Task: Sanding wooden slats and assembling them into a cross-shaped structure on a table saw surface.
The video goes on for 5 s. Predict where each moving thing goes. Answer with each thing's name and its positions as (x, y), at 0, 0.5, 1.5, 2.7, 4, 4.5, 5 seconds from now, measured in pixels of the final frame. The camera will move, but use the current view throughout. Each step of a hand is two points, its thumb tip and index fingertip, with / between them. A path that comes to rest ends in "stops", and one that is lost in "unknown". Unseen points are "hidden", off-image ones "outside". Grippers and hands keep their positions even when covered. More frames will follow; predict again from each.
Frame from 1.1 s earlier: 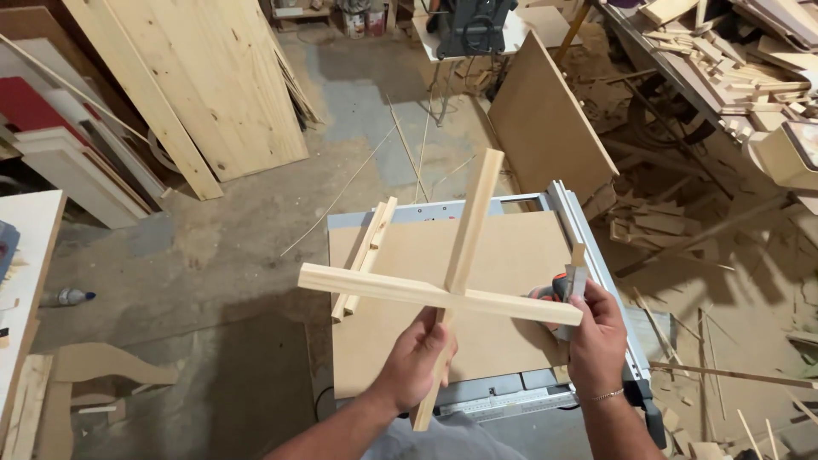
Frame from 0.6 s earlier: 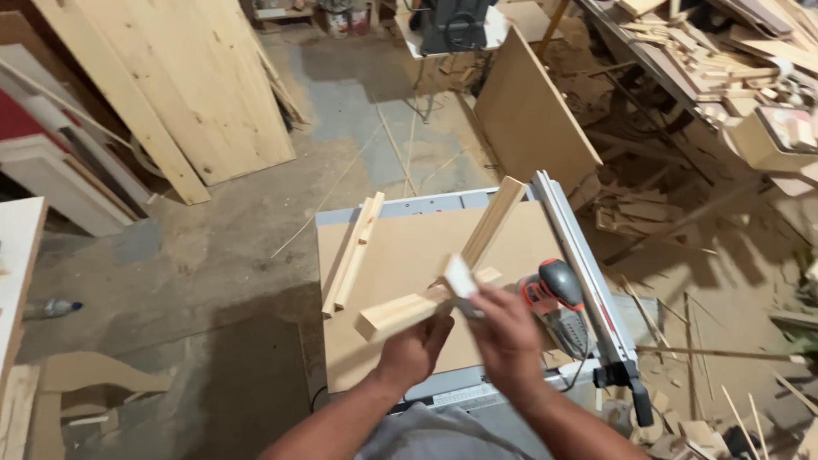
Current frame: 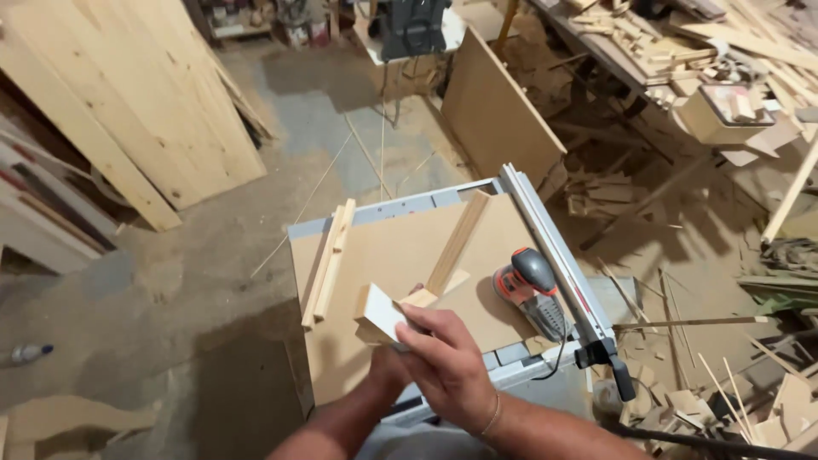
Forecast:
wooden slat cross: (427, 296) (422, 314) (443, 315) (422, 271) (449, 311) (441, 308) (437, 320)
white sanding block: (386, 316) (429, 294) (587, 234) (502, 330) (496, 233) (538, 210) (444, 280)
left hand: (432, 336)/(431, 338) (432, 333)/(429, 314) (428, 335)/(422, 332) (414, 314)/(404, 299) (421, 342)/(426, 326) (431, 336)/(426, 320) (436, 342)/(424, 331)
right hand: (411, 346)/(402, 319) (442, 324)/(438, 305) (577, 256)/(580, 239) (506, 345)/(507, 334) (498, 265)/(490, 253) (543, 235)/(538, 226) (464, 310)/(459, 291)

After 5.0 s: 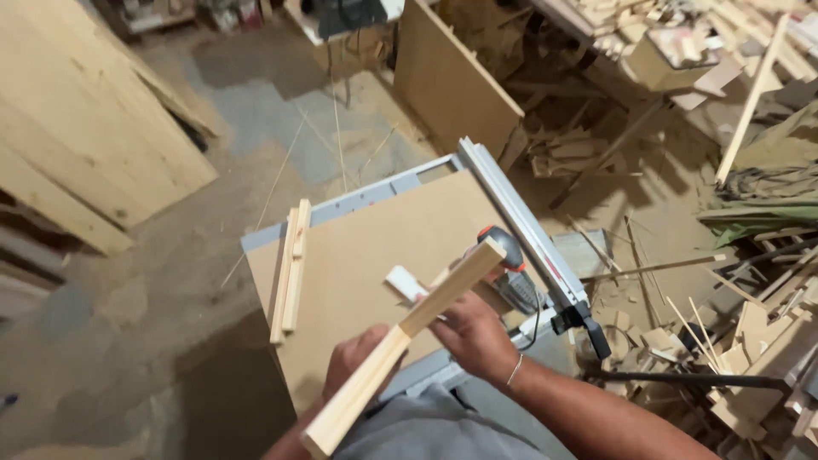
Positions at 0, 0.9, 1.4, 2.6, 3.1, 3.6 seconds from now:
wooden slat cross: (405, 330) (389, 289) (406, 296) hidden hidden (448, 272)
white sanding block: (409, 286) (453, 298) (450, 296) (642, 445) outside outside
left hand: (407, 354)/(393, 344) (384, 324)/(390, 308) (383, 349)/(406, 334) unknown
right hand: (433, 315)/(426, 295) (462, 317)/(461, 300) (459, 323)/(456, 301) outside/(649, 448) outside outside

